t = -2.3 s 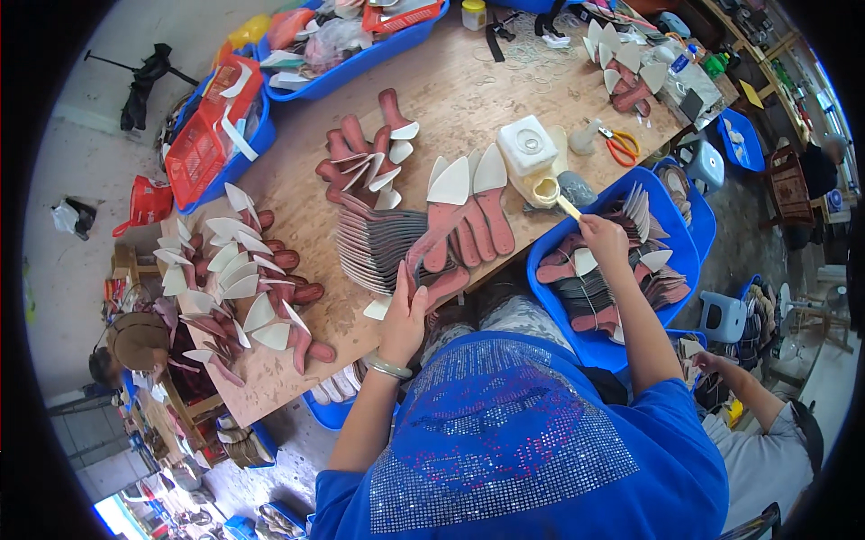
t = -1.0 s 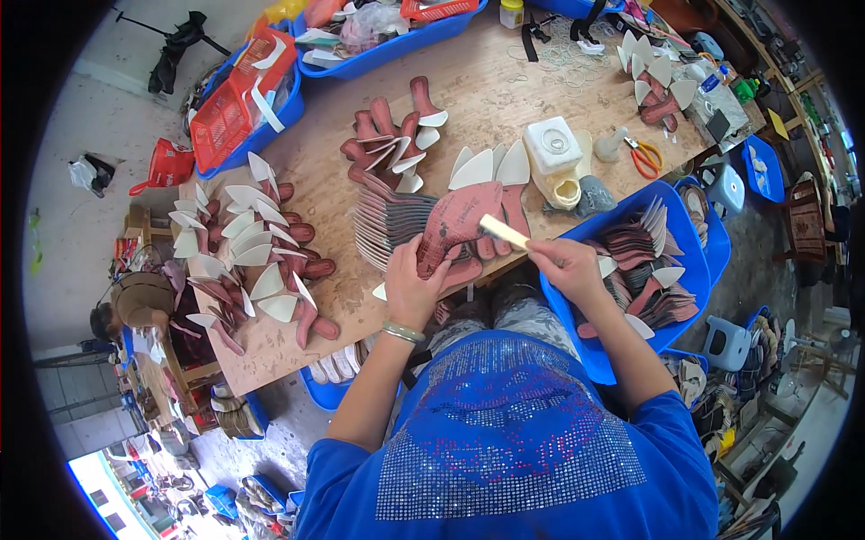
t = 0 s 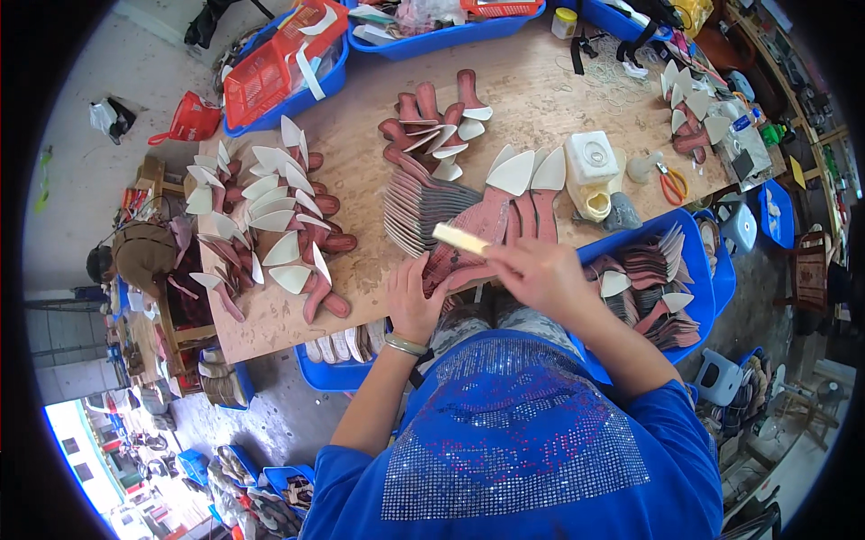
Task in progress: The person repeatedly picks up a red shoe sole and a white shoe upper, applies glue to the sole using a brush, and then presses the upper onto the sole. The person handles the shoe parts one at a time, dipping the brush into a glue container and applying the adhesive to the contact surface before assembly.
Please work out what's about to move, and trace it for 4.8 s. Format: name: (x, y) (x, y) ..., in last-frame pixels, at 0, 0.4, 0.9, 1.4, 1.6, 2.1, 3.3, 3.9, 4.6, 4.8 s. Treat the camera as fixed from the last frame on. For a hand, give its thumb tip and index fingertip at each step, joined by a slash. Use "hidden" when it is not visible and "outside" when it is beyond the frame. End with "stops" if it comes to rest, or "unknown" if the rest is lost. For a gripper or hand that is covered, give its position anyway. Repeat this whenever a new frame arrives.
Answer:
glue brush with a pale handle: (462, 240) (534, 218) (493, 206) (491, 213) (486, 215) (486, 231) (562, 218) (636, 257) (624, 246) (617, 228)
red insole with a white pointed toe: (466, 240) (430, 251) (424, 264) (420, 271) (371, 266) (320, 308) (314, 300) stops
left hand: (445, 280)/(425, 255) (428, 295)/(400, 272) (421, 302)/(395, 283) (422, 306)/(393, 283) (385, 306)/(361, 295) (336, 306)/(335, 305) (478, 288)/(478, 285) (409, 136)/(408, 122) (374, 110)/(380, 101) (372, 113)/(376, 106)
right hand: (503, 259)/(500, 253) (558, 231)/(558, 224) (521, 218)/(522, 224) (513, 224)/(515, 214) (514, 226)/(514, 214) (515, 245)/(514, 236) (584, 245)/(584, 235) (646, 287)/(647, 277) (634, 277)/(637, 270) (632, 264)/(633, 255)

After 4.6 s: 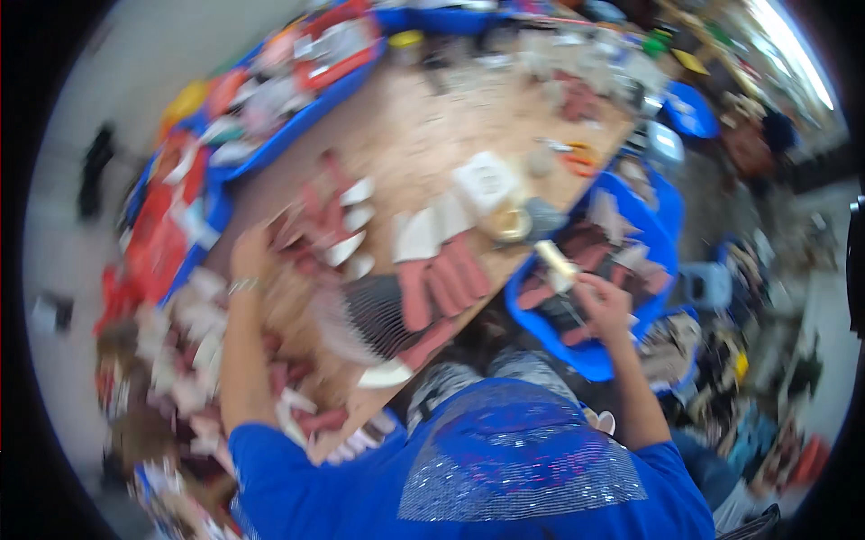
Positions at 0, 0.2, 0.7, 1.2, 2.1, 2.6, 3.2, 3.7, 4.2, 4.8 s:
glue brush with a pale handle: (556, 262) (542, 248) (496, 247) (474, 237) (384, 282) (380, 248) (384, 233) (517, 205) (526, 225) (524, 224)
red insole with a white pointed toe: hidden (285, 247) (345, 328) (380, 304) (353, 358) (264, 433) (310, 456) (381, 340) (432, 303) (441, 306)
red insole with a white pointed toe: hidden hidden (348, 308) (393, 308) (355, 312) (351, 296) stops
left hand: (265, 241)/(266, 227) (264, 248)/(264, 237) (328, 284)/(315, 283) (434, 351)/(382, 323) (354, 372)/(353, 347) (273, 457)/(270, 422) (326, 458)/(324, 429) (400, 371)/(424, 359) (423, 328)/(456, 328) (434, 326)/(464, 318)
right hand: (578, 287)/(579, 276) (571, 276)/(569, 265) (529, 269)/(524, 255) (475, 269)/(474, 265) (385, 328)/(393, 313) (389, 286)/(392, 278) (390, 259)/(387, 249) (539, 229)/(537, 222) (543, 235)/(544, 234) (540, 233)/(544, 234)

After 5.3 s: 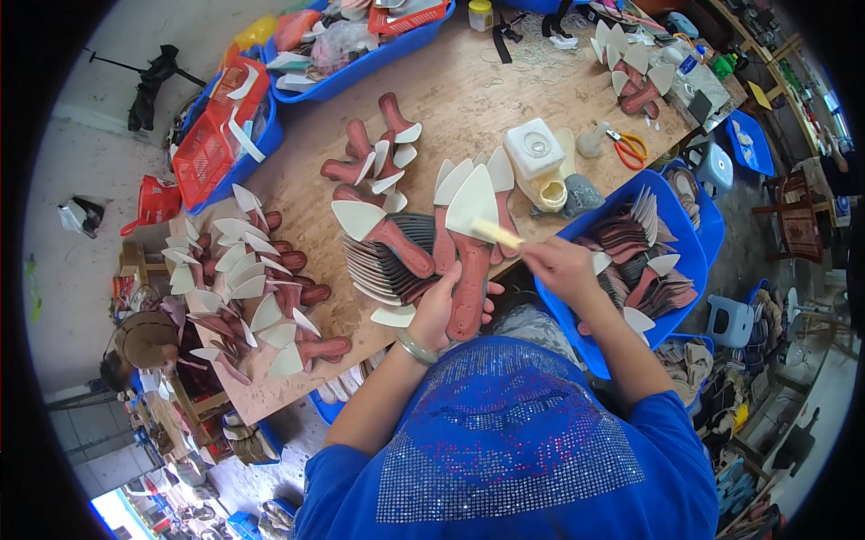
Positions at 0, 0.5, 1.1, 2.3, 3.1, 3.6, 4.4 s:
glue brush with a pale handle: (497, 234) (456, 183) (459, 249) (432, 214) (436, 213) (412, 226) (380, 303)
red insole with a white pointed toe: (472, 248) (444, 270) (381, 259) (401, 265) (387, 282) (386, 284) (374, 286)
left hand: (457, 263)/(487, 266) (430, 285)/(462, 281) (385, 306)/(344, 285) (392, 310)/(360, 291) (385, 330)/(352, 313) stops
right hand: (530, 256)/(527, 248) (490, 210)/(488, 203) (504, 270)/(498, 260) (467, 241)/(467, 235) (459, 229)/(462, 226) (455, 243)/(452, 233) (429, 309)/(418, 301)

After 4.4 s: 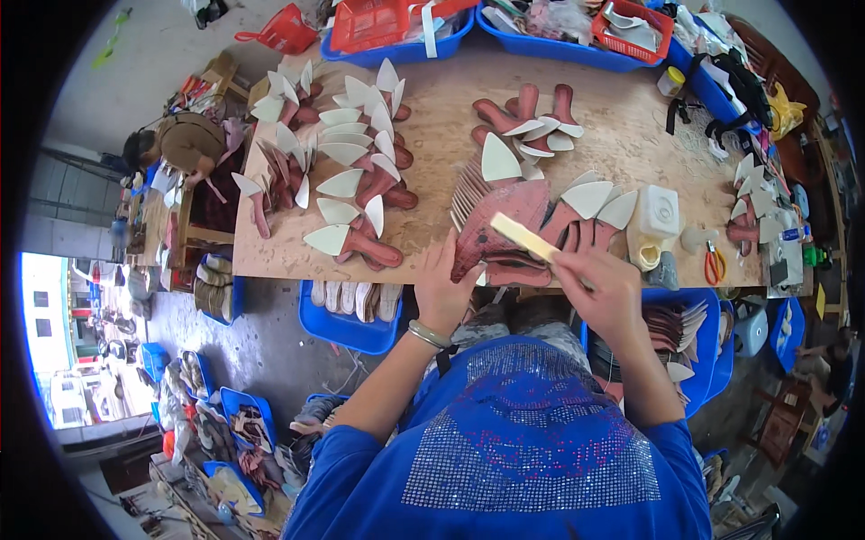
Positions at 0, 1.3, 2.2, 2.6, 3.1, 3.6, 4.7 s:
glue brush with a pale handle: (524, 238) (373, 141) (391, 125) (404, 113) (414, 113) (524, 122) (595, 188)
red insole with a white pointed toe: (497, 223) (304, 308) (298, 270) (302, 259) (305, 262) (320, 256) (354, 228)
left hand: (478, 268)/(453, 231) (336, 310)/(334, 299) (351, 282)/(335, 280) (353, 273)/(334, 272) (352, 275)/(332, 274) (359, 280)/(338, 277) (385, 259)/(361, 250)
right hand: (562, 270)/(562, 257) (408, 163)/(405, 155) (409, 158)/(409, 143) (421, 150)/(420, 133) (450, 131)/(415, 127) (557, 147)/(541, 169) (616, 219)/(597, 228)

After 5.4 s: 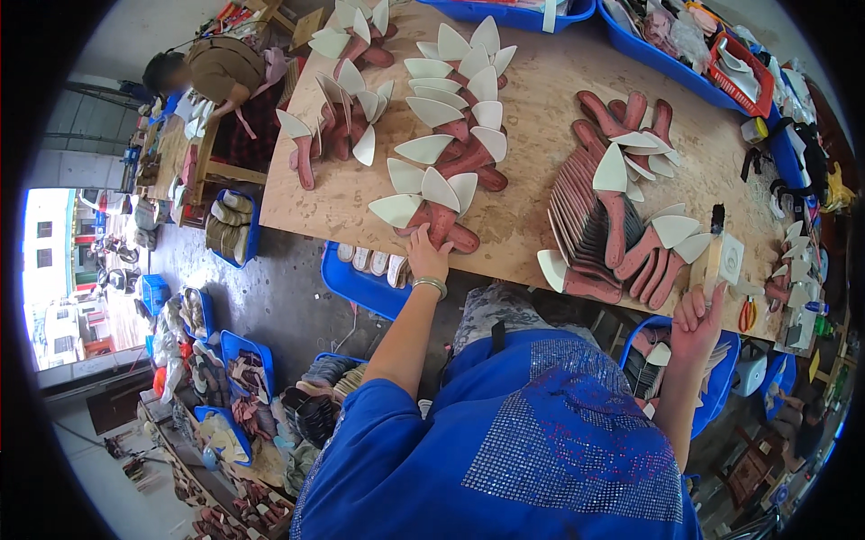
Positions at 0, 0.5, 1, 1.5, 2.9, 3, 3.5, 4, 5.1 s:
glue brush with a pale handle: (714, 250) (714, 251) (712, 251) (714, 258) (732, 328) (718, 324) (704, 302) (705, 319) (723, 272)
red insole with a white pointed toe: (612, 200) (612, 200) (612, 200) (612, 200) (613, 204) (625, 214) (668, 282) (680, 288) (670, 278)
left hand: (450, 246)/(427, 225) (451, 246)/(426, 225) (451, 247)/(423, 221) (451, 247)/(421, 223) (607, 229)/(610, 225) (611, 244)/(618, 244) (653, 297)/(650, 297) (666, 311)/(662, 305) (652, 291)/(655, 303)
right hand: (718, 287)/(706, 275) (722, 287)/(704, 288) (721, 286)/(704, 282) (720, 294)/(706, 285) (732, 349)/(728, 344) (718, 343)/(719, 340) (705, 309)/(706, 311) (703, 338)/(704, 336) (720, 305)/(724, 301)

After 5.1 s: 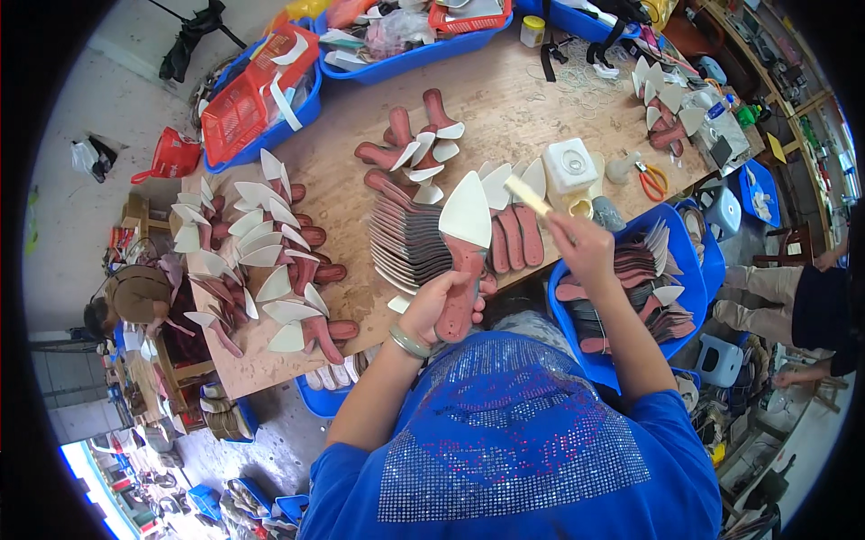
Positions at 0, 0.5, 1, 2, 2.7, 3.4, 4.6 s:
glue brush with a pale handle: (528, 196) (583, 203) (586, 213) (590, 228) (551, 209) (514, 212) (464, 208)
red insole with a white pointed toe: (464, 254) (447, 247) (479, 248) (494, 235) (470, 241) (456, 259) (369, 291)
left hand: (464, 274)/(485, 278) (440, 263)/(455, 261) (453, 291)/(420, 254) (466, 275)/(444, 243) (446, 280)/(426, 248) (433, 294)/(413, 270) (392, 319)/(352, 305)
right hand: (553, 225)/(554, 218) (600, 225)/(600, 221) (597, 219)/(597, 220) (601, 241)/(603, 243) (571, 231)/(571, 223) (536, 239)/(536, 232) (498, 220)/(498, 211)

